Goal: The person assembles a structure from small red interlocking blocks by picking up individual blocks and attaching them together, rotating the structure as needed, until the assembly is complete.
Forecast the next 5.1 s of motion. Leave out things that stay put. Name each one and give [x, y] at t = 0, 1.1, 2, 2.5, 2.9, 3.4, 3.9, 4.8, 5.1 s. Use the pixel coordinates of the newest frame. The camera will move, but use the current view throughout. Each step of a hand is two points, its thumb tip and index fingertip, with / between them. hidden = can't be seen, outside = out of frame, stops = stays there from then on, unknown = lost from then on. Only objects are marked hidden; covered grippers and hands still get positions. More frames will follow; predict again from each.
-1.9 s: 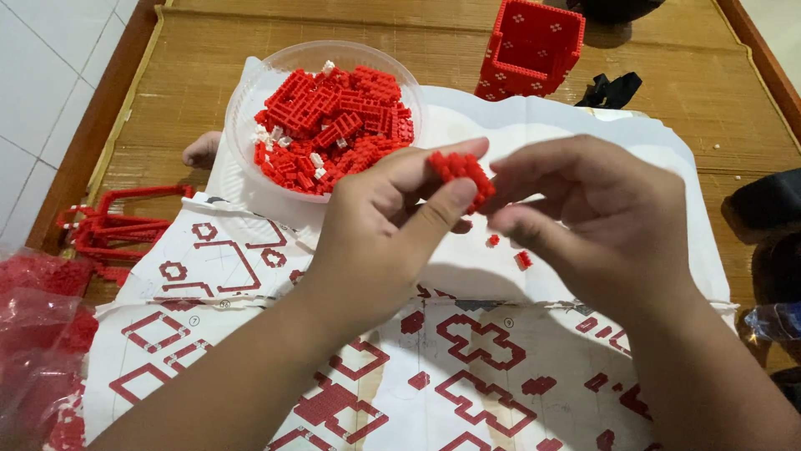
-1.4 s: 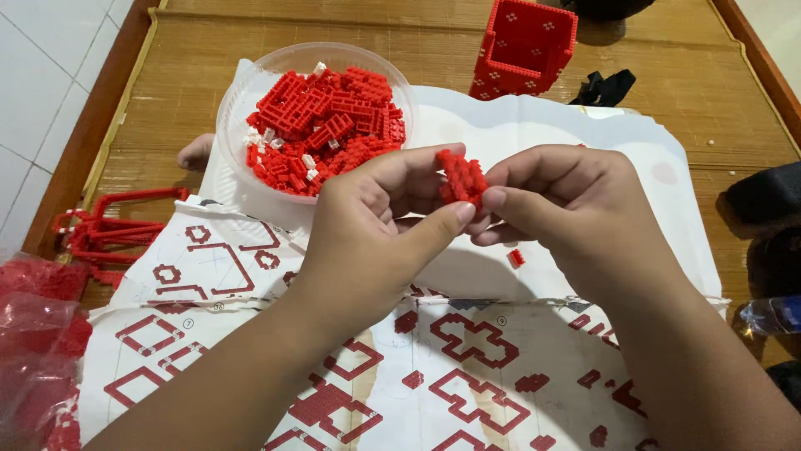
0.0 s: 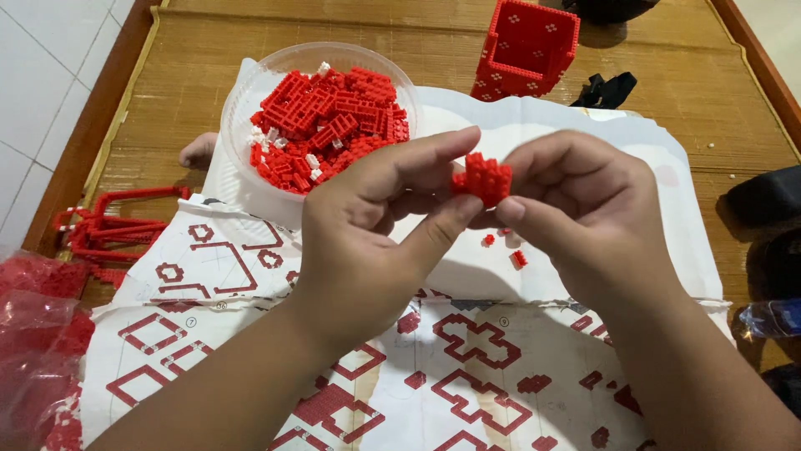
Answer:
small red block assembly: [483, 180] [515, 277] [466, 184] [470, 199] [481, 178] [482, 207] [482, 207] [461, 220] [480, 188]
left hand: [476, 205]/[470, 140] [488, 275]/[501, 239] [475, 202]/[473, 164] [480, 216]/[483, 192] [462, 188]/[454, 185] [477, 194]/[482, 195] [474, 194]/[482, 197] [461, 182]/[471, 214] [478, 202]/[482, 165]
right hand: [499, 204]/[504, 182] [506, 223]/[521, 237] [487, 199]/[480, 196] [492, 217]/[487, 214] [495, 197]/[493, 182] [478, 217]/[481, 214] [473, 212]/[479, 208] [491, 221]/[478, 220] [495, 206]/[489, 173]

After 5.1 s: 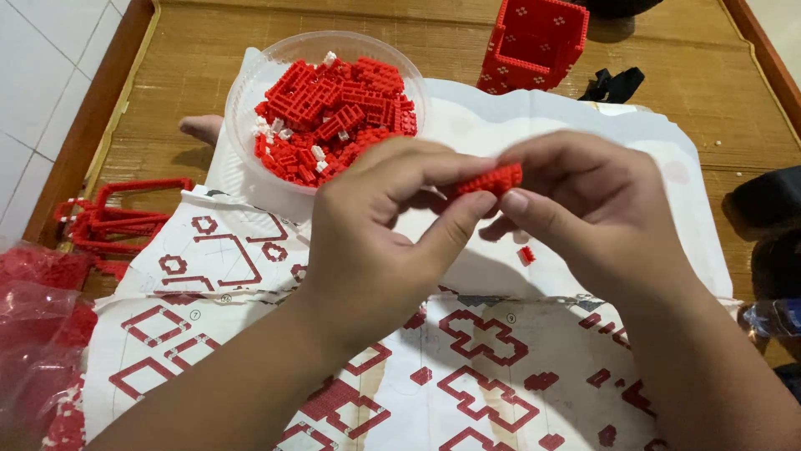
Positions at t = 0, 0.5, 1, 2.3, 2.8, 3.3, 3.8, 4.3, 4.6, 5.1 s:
small red block assembly: [489, 183] [518, 229] [512, 238] [518, 264] [481, 175] [490, 208] [493, 217] [499, 233] [492, 218] [475, 197]
left hand: [489, 198]/[494, 160] [522, 253]/[508, 234] [530, 256]/[507, 239] [494, 245]/[514, 240] [483, 188]/[490, 164] [477, 174]/[486, 223] [488, 206]/[478, 268] [486, 217]/[480, 266] [488, 205]/[496, 242] [490, 197]/[480, 222]
right hand: [505, 202]/[498, 168] [526, 227]/[527, 195] [521, 238]/[532, 219] [541, 208]/[542, 233] [496, 211]/[488, 201] [515, 205]/[521, 231] [517, 216]/[509, 248] [504, 246]/[503, 249] [514, 232]/[503, 248] [503, 200]/[499, 228]

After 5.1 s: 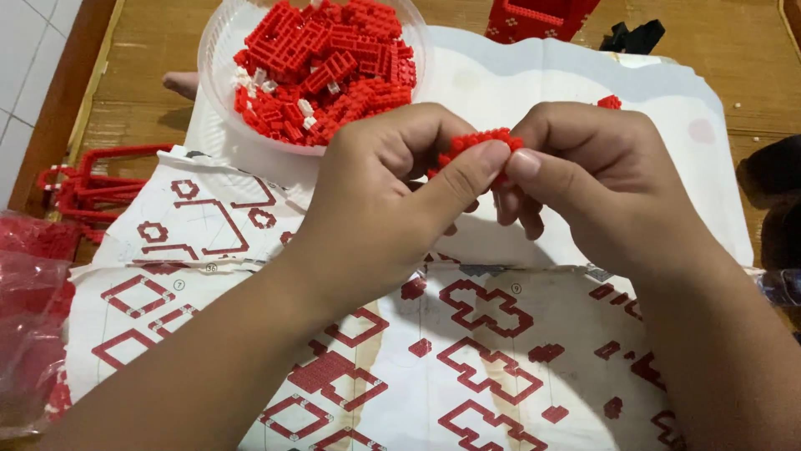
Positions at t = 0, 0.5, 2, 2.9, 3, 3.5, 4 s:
small red block assembly: [482, 153] [474, 158] [439, 198] [439, 193] [439, 193] [439, 191] [431, 183]
left hand: [501, 151]/[488, 181] [491, 146]/[490, 160] [455, 169]/[430, 213] [455, 159]/[434, 202] [455, 159]/[426, 201] [452, 156]/[427, 198] [455, 162]/[443, 193]
right hand: [513, 157]/[507, 189] [492, 165]/[499, 200] [473, 310]/[431, 306] [478, 311]/[426, 300] [478, 312]/[428, 295] [473, 313]/[427, 291] [547, 111]/[538, 113]

